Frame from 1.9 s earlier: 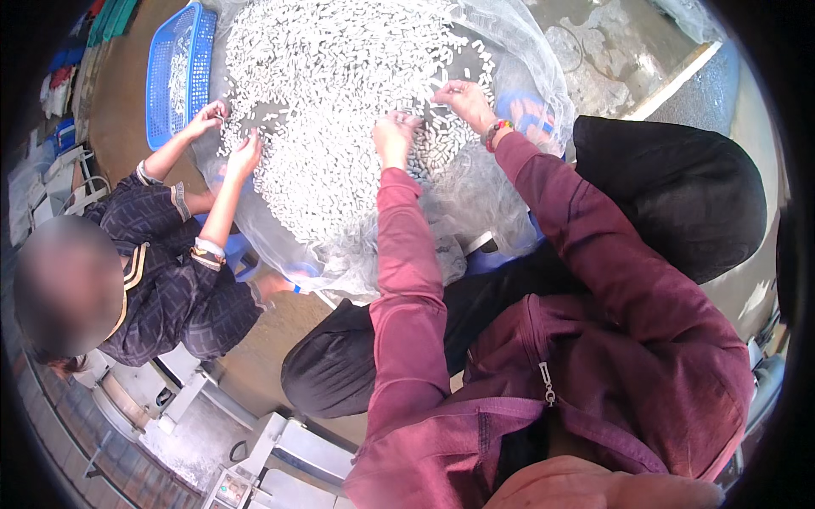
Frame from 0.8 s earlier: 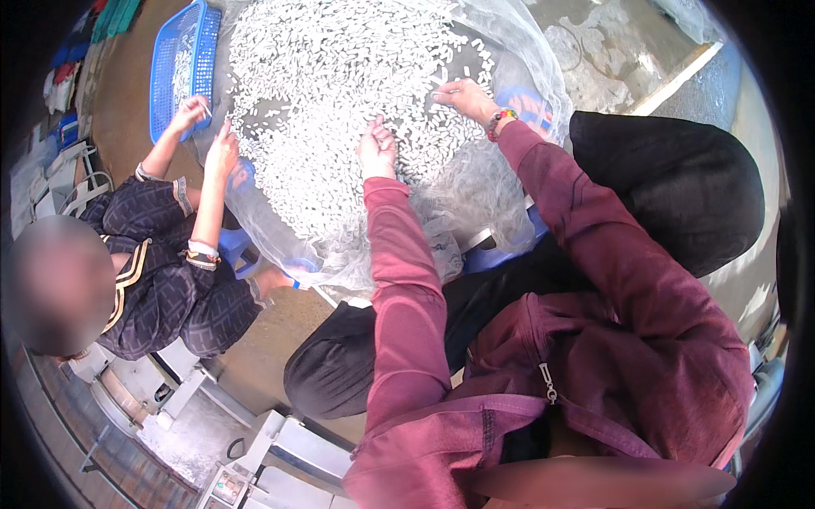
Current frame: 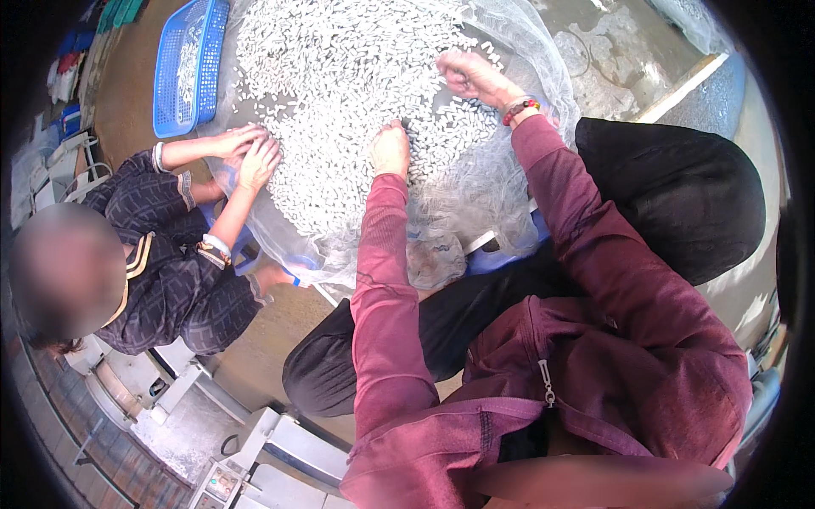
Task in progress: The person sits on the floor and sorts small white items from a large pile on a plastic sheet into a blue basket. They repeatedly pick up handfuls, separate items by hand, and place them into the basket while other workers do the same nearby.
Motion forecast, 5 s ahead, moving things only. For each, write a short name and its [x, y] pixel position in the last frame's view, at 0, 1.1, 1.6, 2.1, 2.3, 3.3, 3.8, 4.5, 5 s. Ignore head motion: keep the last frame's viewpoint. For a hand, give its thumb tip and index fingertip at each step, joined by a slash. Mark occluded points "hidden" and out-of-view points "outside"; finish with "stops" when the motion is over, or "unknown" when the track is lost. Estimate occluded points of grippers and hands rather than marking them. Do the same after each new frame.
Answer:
first handful of small white pieces: hidden [349, 127] [433, 100] [457, 8] hidden hidden hidden hidden hidden
left hand: [401, 136]/[395, 131] [331, 106]/[345, 109] [434, 85]/[431, 87] [348, 99]/[350, 94] [347, 109]/[345, 106] [407, 130]/[405, 125] [400, 126]/[388, 122] [398, 69]/[382, 76] [402, 115]/[411, 125]
right hand: [444, 66]/[435, 78] [429, 103]/[429, 105] [429, 79]/[411, 86] [444, 6]/outside outside [459, 85]/[463, 71] [434, 102]/[432, 95] [441, 88]/[440, 80] [427, 109]/[428, 106]

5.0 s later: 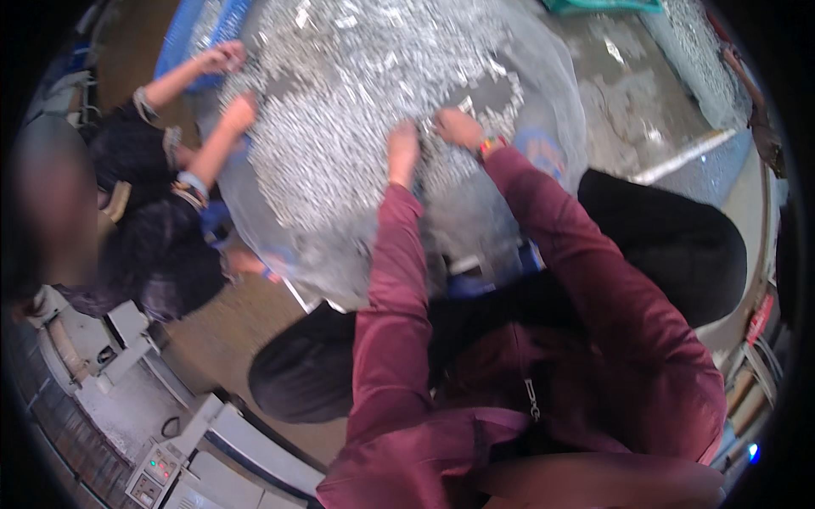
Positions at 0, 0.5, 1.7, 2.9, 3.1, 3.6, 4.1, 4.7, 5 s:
second handful of small white pieces: hidden [474, 130] [509, 119] hidden hidden hidden [441, 115] [453, 103] [455, 136]
left hand: [414, 124]/[419, 137] [420, 128]/[408, 129] [420, 102]/[418, 110] [413, 97]/[419, 103] [421, 94]/[430, 97] unknown
right hand: [438, 124]/[439, 121] [472, 116]/[460, 117] [517, 102]/[507, 97] [443, 150]/[450, 147] [441, 153]/[458, 153] [423, 136]/[418, 138] [458, 93]/[433, 89] [471, 89]/[460, 81] [470, 105]/[466, 115]

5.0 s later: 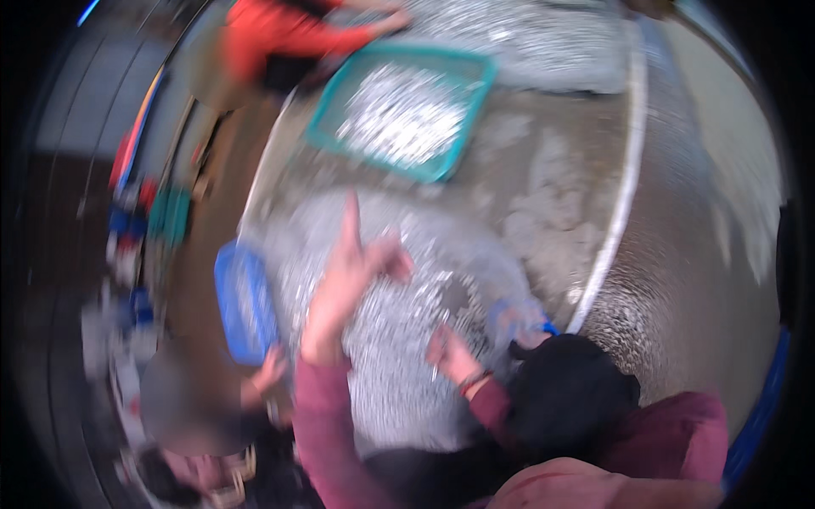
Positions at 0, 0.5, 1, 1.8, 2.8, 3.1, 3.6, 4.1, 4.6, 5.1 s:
second handful of small white pieces: [442, 355] [437, 350] [433, 346] [421, 342] [423, 353] [427, 352] [426, 354] [424, 349] [421, 347] [430, 343]
left hand: [391, 243]/[350, 199] [197, 298]/[170, 299] [203, 278]/[181, 286] [174, 278]/[176, 287] [156, 305]/[161, 311] [157, 306]/[160, 315] [150, 317]/[164, 321] [146, 308]/[159, 318] [140, 310]/[156, 315] [144, 297]/[152, 295]
right hand: [440, 324]/[440, 336] [407, 350]/[400, 351] [431, 328]/[427, 330] [424, 337]/[410, 327] [422, 329]/[414, 342] [422, 331]/[422, 340] [424, 336]/[410, 341] [421, 335]/[413, 334] [423, 335]/[413, 334] [428, 341]/[422, 333]

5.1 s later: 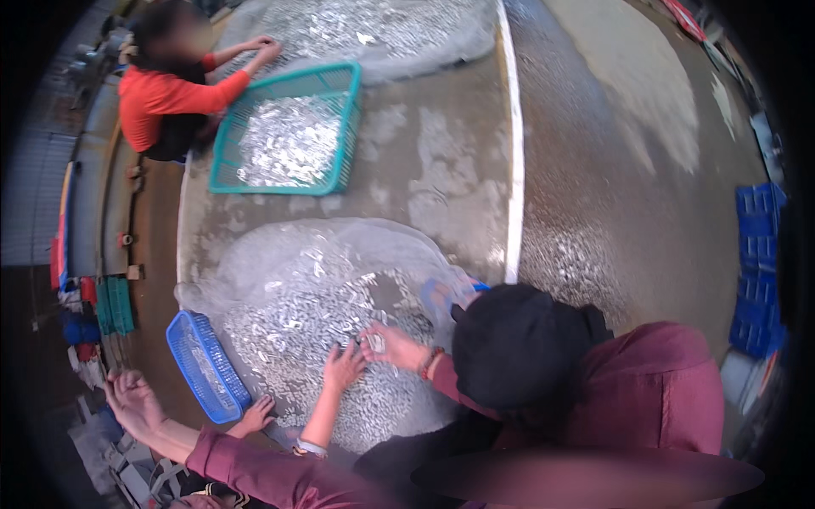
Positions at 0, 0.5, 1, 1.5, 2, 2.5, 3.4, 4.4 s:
left hand: [106, 378]/[112, 374] [107, 377]/[111, 363] [336, 250]/[301, 217] [361, 196]/[357, 209] [335, 258]/[314, 247] [358, 275]/[328, 247] [371, 281]/[339, 238] [374, 271]/[331, 235]
right hand: [374, 342]/[366, 337] [383, 320]/[385, 333] [376, 332]/[393, 342] [381, 331]/[389, 339] [370, 342]/[367, 342] [371, 325]/[370, 335] [363, 335]/[369, 338] [362, 335]/[370, 337]

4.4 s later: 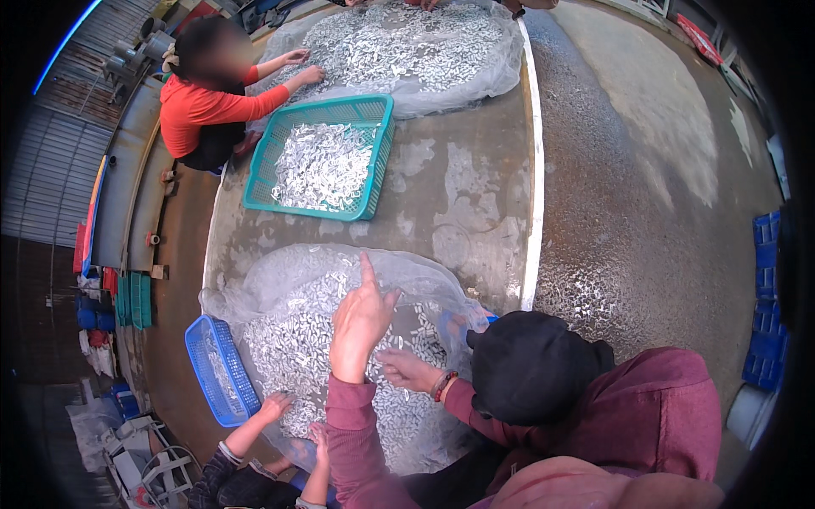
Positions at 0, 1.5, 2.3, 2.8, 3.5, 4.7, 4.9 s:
left hand: [394, 297]/[356, 260] [406, 287]/[363, 258] [409, 283]/[367, 254] [406, 287]/[365, 258] [405, 309]/[404, 299] [168, 354]/[154, 352] [126, 372]/[131, 375]
right hand: [377, 356]/[385, 359] [388, 353]/[385, 361] [382, 362]/[381, 365] [380, 362]/[379, 366] [394, 352]/[387, 359] [384, 367]/[376, 367] [395, 352]/[387, 350]

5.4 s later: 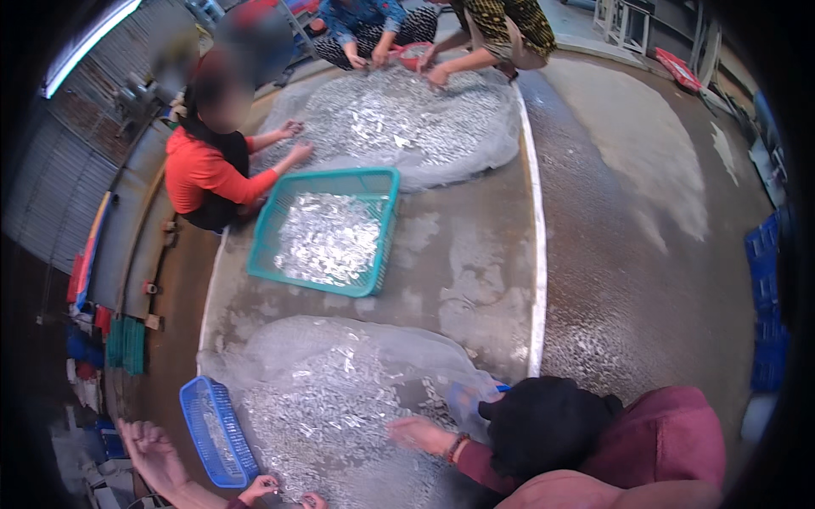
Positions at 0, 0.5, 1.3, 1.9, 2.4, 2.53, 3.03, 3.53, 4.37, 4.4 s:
left hand: [127, 429]/[126, 413] [142, 428]/[141, 412] [137, 427]/[134, 399] [122, 438]/[120, 406] [131, 431]/[145, 417] [130, 434]/[136, 403] [121, 466]/[109, 431] [138, 440]/[126, 395] [201, 424]/[194, 383] [202, 421]/[195, 381]
right hand: [393, 429]/[386, 427] [393, 429]/[386, 431] [392, 433]/[386, 432] [396, 424]/[391, 427] [401, 427]/[397, 431] [402, 422]/[399, 429] [403, 428]/[400, 423] [397, 429]/[391, 427] [401, 417]/[415, 436] [402, 418]/[415, 437]

